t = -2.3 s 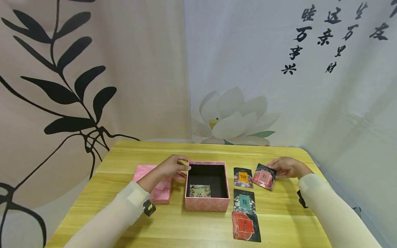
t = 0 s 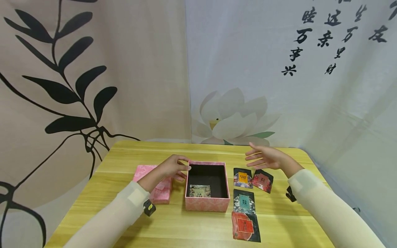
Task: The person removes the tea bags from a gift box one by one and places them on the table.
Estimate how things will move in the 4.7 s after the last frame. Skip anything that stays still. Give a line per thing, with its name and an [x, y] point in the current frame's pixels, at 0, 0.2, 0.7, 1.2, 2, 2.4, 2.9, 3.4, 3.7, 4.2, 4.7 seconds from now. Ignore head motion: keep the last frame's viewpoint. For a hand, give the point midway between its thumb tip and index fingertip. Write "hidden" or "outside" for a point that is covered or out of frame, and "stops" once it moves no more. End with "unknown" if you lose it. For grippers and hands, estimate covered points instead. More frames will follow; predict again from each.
right hand: [244, 149] [241, 149] [230, 147] [219, 150] [204, 159] [200, 162] [195, 167] [193, 177] [195, 181] [196, 185] [197, 180]

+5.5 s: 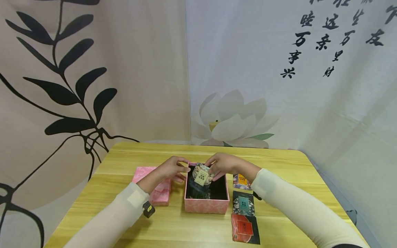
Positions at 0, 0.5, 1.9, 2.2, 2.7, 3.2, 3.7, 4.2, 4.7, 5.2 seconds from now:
pale yellow-label tea bag: [201, 178] [207, 169] [247, 168] [257, 175] [265, 188] [269, 197] [269, 200] [271, 202] [269, 207] [269, 207]
right hand: [203, 168] [212, 161] [254, 164] [264, 173] [274, 187] [277, 197] [277, 199] [280, 200] [282, 203] [280, 197]

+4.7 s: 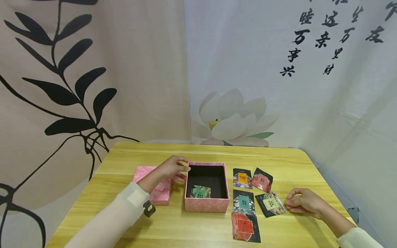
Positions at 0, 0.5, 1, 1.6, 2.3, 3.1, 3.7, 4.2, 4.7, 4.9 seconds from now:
right hand: [283, 201] [280, 196] [273, 186] [255, 172] [222, 155] [203, 162] [196, 165] [194, 171] [193, 174] [192, 175]

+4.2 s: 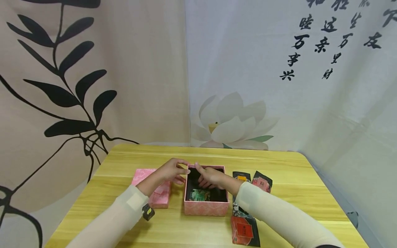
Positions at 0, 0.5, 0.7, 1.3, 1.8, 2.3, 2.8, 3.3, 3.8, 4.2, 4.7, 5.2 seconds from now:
green-label tea bag: [200, 196] [200, 196] [200, 196] [198, 195] [198, 193] [199, 186] [203, 180] [211, 177] [224, 176] [238, 184] [253, 193] [264, 201]
right hand: [193, 173] [192, 177] [192, 178] [191, 192] [192, 186] [196, 177] [202, 169] [214, 166] [227, 167] [239, 174] [255, 183] [269, 194]

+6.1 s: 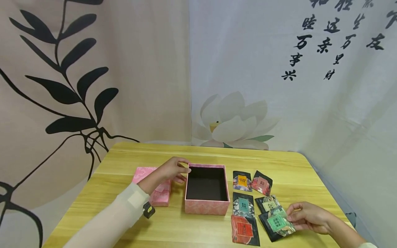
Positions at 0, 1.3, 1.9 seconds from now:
right hand: [283, 216] [289, 219] [268, 193]

